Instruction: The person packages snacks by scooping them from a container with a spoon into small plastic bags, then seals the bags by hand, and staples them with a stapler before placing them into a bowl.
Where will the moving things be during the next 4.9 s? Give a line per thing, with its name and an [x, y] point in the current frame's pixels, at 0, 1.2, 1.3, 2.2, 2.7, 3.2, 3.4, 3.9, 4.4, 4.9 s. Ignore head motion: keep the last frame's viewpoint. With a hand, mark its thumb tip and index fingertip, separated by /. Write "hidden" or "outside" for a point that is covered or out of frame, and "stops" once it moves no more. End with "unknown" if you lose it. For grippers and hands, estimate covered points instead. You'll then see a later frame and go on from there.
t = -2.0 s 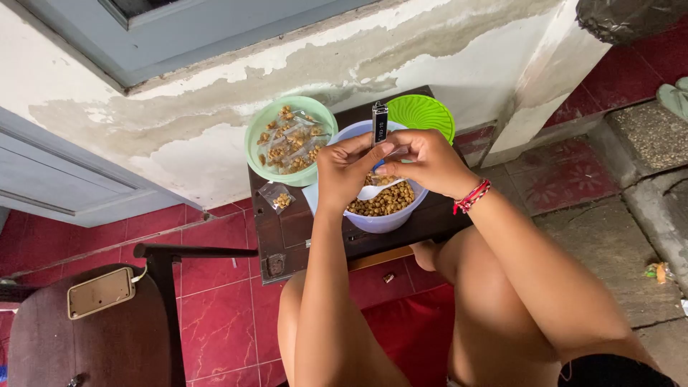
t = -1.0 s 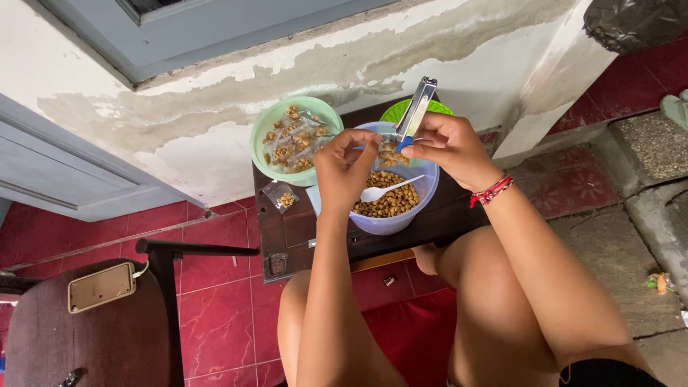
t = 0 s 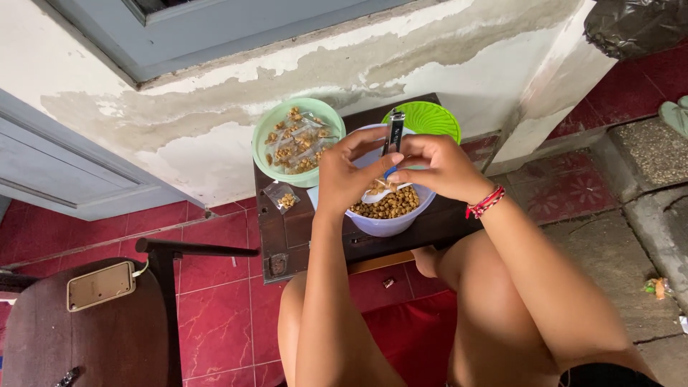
metal stapler with blue tips: [394, 140] [402, 119] [411, 112] [433, 121] [423, 129] [428, 134] [423, 136] [414, 146] [402, 154] [394, 155]
small clear snack bag: [385, 181] [382, 170] [386, 157] [397, 142] [390, 148] [396, 153] [394, 156] [389, 159] [378, 156] [369, 153]
left hand: [403, 157]/[387, 129] [391, 143]/[375, 126] [383, 138]/[373, 140] [379, 136]/[384, 142] [365, 131]/[379, 153] [376, 133]/[390, 157] [373, 136]/[387, 157] [369, 143]/[382, 166] [361, 146]/[374, 169] [355, 147]/[365, 168]
right hand: [391, 177]/[397, 167] [387, 157]/[394, 145] [395, 150]/[405, 140] [411, 119]/[407, 125] [406, 126]/[407, 136] [406, 127]/[415, 149] [399, 129]/[418, 159] [394, 132]/[407, 159] [386, 138]/[394, 160] [379, 140]/[386, 160]

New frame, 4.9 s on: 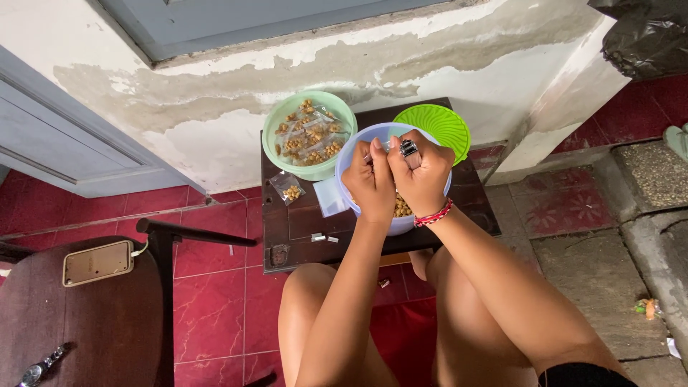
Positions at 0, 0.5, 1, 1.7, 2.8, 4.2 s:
metal stapler with blue tips: [411, 154] [407, 155] [410, 132] [423, 125] [483, 107] [503, 114]
small clear snack bag: [386, 149] [382, 150] [378, 141] [381, 136] [295, 149] [295, 148]
left hand: [372, 142]/[380, 164] [366, 145]/[376, 167] [374, 139]/[361, 135] [392, 151]/[376, 144] [284, 154]/[276, 148] [247, 164]/[239, 161]
right hand: [397, 138]/[402, 158] [393, 139]/[397, 161] [382, 147]/[388, 138] [393, 139]/[399, 134] [445, 114]/[448, 109] [486, 113]/[485, 124]

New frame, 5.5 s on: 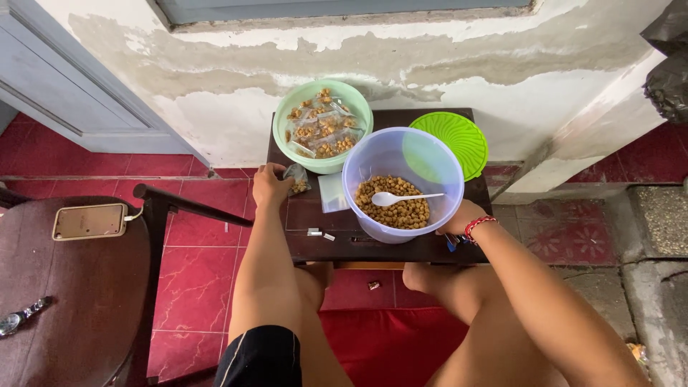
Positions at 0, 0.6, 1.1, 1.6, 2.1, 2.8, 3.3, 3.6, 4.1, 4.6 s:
small clear snack bag: [297, 181] [272, 176] [339, 141] [397, 191] [404, 199] [421, 187] [406, 183] stops
left hand: [292, 181]/[283, 173] [269, 167]/[265, 166] [318, 140]/[322, 131] [378, 150]/[386, 143] [379, 162]/[390, 146] [407, 152]/[413, 150] [395, 157]/[402, 153] [397, 160]/[400, 158] [404, 165]/[408, 161] [397, 163]/[400, 159]
right hand: [426, 235]/[436, 215] [455, 183]/[462, 171] [442, 139]/[441, 136] [404, 155]/[398, 143] [413, 150]/[401, 139] [432, 160]/[424, 150] [414, 161]/[415, 149] [408, 161]/[408, 151] [412, 164]/[411, 156] [417, 164]/[411, 157]

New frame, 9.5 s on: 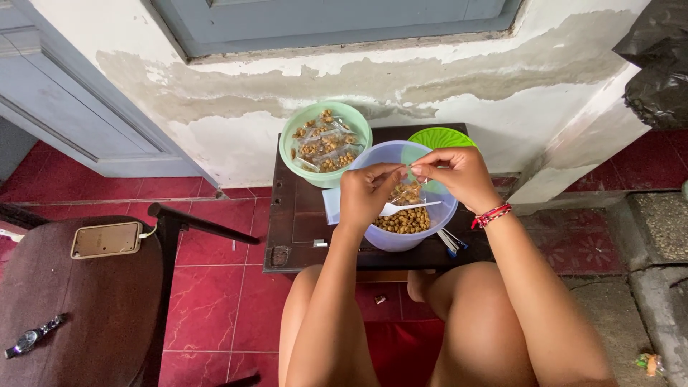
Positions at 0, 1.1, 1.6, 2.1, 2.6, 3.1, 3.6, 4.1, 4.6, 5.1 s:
left hand: [402, 172]/[406, 168] [398, 173]/[402, 168] [404, 173]/[406, 163] [400, 174]/[405, 165] [398, 175]/[403, 162] [400, 177]/[406, 163] [396, 176]/[401, 165] [401, 178]/[398, 154] [401, 174]/[406, 166] [404, 173]/[409, 171]
right hand: [414, 169]/[413, 161] [417, 173]/[412, 166] [418, 167]/[416, 162] [422, 167]/[418, 161] [423, 166]/[418, 157] [427, 166]/[421, 157] [424, 168]/[419, 161] [421, 171]/[421, 162] [416, 170]/[415, 155] [414, 177]/[411, 168]

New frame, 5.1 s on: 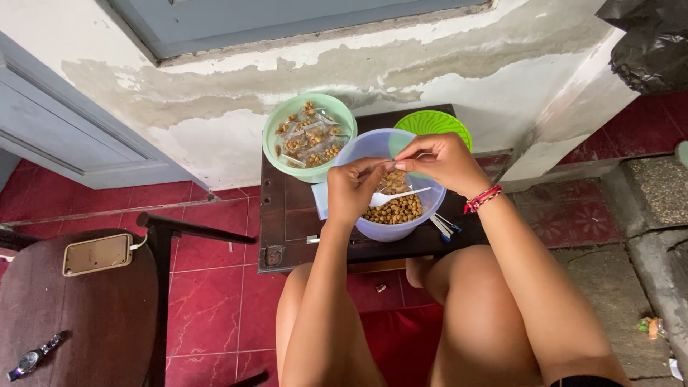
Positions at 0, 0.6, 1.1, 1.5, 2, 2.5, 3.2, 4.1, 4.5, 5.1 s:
metal stapler with blue tips: [444, 227] [444, 227] [444, 227] [444, 227] [444, 227] [442, 227] [469, 122] [408, 140] [411, 140] [385, 154]
small clear snack bag: [393, 181] [393, 180] [394, 179] [398, 176] [376, 166] [372, 162] [393, 163] [408, 177] [411, 178] [393, 196]
left hand: [389, 163]/[393, 160] [386, 163]/[391, 158] [387, 166]/[384, 160] [384, 164]/[386, 157] [358, 159]/[359, 149] [351, 156]/[353, 147] [375, 156]/[377, 145] [390, 166]/[391, 154] [383, 157]/[382, 149] [405, 169]/[396, 145]
right hand: [400, 165]/[396, 157] [401, 164]/[402, 161] [410, 163]/[404, 158] [415, 161]/[410, 155] [448, 201]/[465, 183] [440, 249]/[446, 223] [450, 152]/[461, 124] [400, 171]/[407, 141] [402, 169]/[410, 144] [388, 188]/[392, 172]

